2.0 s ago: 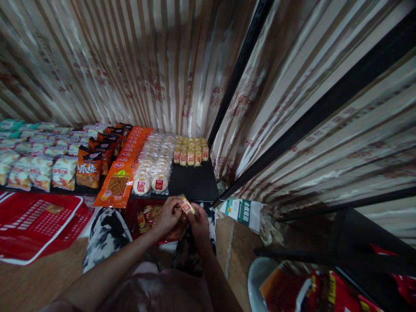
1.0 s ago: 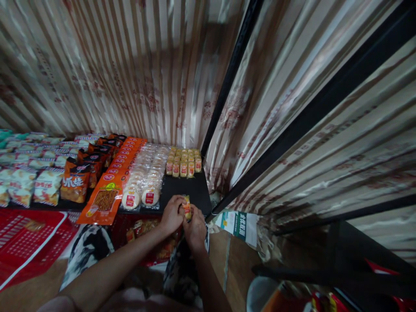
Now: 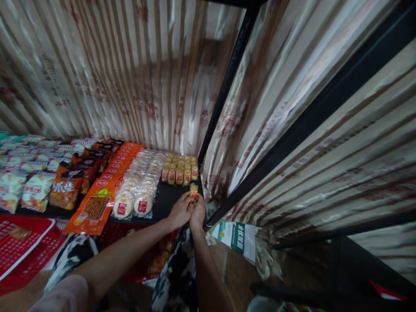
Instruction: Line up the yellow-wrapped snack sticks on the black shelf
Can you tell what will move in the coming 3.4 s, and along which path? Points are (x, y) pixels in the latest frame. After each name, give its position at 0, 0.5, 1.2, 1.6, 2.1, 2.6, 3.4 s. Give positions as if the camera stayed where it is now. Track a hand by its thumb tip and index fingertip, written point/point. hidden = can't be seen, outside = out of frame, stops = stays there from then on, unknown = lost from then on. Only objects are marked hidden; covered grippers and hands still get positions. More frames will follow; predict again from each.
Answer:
yellow-wrapped snack stick: (194, 192) (195, 183) (196, 177) stops
left hand: (191, 206)/(197, 203) (192, 194)/(194, 190) (189, 192)/(191, 189) (188, 194)/(189, 190) (188, 194)/(190, 191) (188, 197)/(189, 195) (186, 201)/(188, 198)
right hand: (195, 204)/(195, 194) (196, 192)/(199, 184) (194, 183)/(198, 180) (194, 183)/(196, 180) (195, 185)/(195, 179) stops

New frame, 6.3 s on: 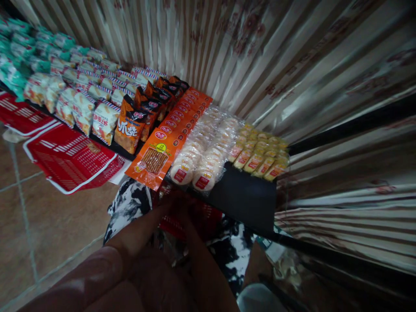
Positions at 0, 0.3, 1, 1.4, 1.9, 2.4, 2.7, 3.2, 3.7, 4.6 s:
yellow-wrapped snack stick: hidden hidden hidden (186, 211) (190, 217) (198, 223) (204, 227) (214, 228) (220, 222) (231, 212)

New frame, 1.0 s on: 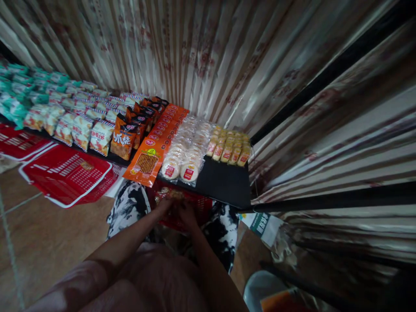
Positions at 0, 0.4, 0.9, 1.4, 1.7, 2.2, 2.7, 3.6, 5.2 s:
yellow-wrapped snack stick: hidden (180, 203) (183, 205) (189, 206) (192, 206) (199, 205) (203, 199) (209, 189) (211, 155)
left hand: (175, 199)/(176, 203) (179, 201)/(177, 204) (183, 203)/(181, 205) (189, 208)/(188, 208) (194, 209)/(192, 209) (203, 208)/(199, 205) unknown
right hand: (179, 206)/(177, 203) (184, 208)/(181, 206) (187, 211)/(186, 207) (193, 215)/(193, 209) (196, 217)/(196, 211) (204, 216)/(204, 209) (207, 210)/(208, 203) (213, 197)/(214, 189) (216, 164)/(215, 156)

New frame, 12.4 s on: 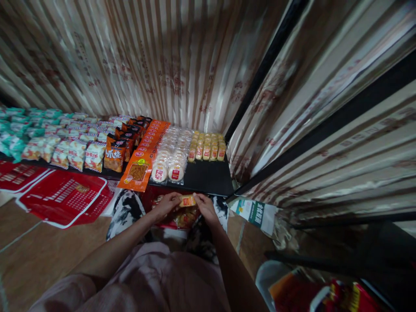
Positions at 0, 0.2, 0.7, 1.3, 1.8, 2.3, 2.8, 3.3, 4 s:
yellow-wrapped snack stick: (187, 201) (190, 202) (191, 193) (195, 187) (200, 178) (201, 168) (201, 162) (200, 159) (201, 158)
left hand: (182, 200)/(183, 199) (187, 204)/(187, 202) (192, 200)/(191, 197) (190, 192)/(190, 186) (193, 185)/(196, 179) (200, 173)/(201, 170) (200, 168)/(202, 163) stops
right hand: (194, 194)/(191, 200) (196, 192)/(194, 197) (198, 192)/(199, 189) (196, 189)/(196, 187) (202, 179)/(201, 174) (203, 170)/(203, 166) (203, 163)/(203, 159) stops

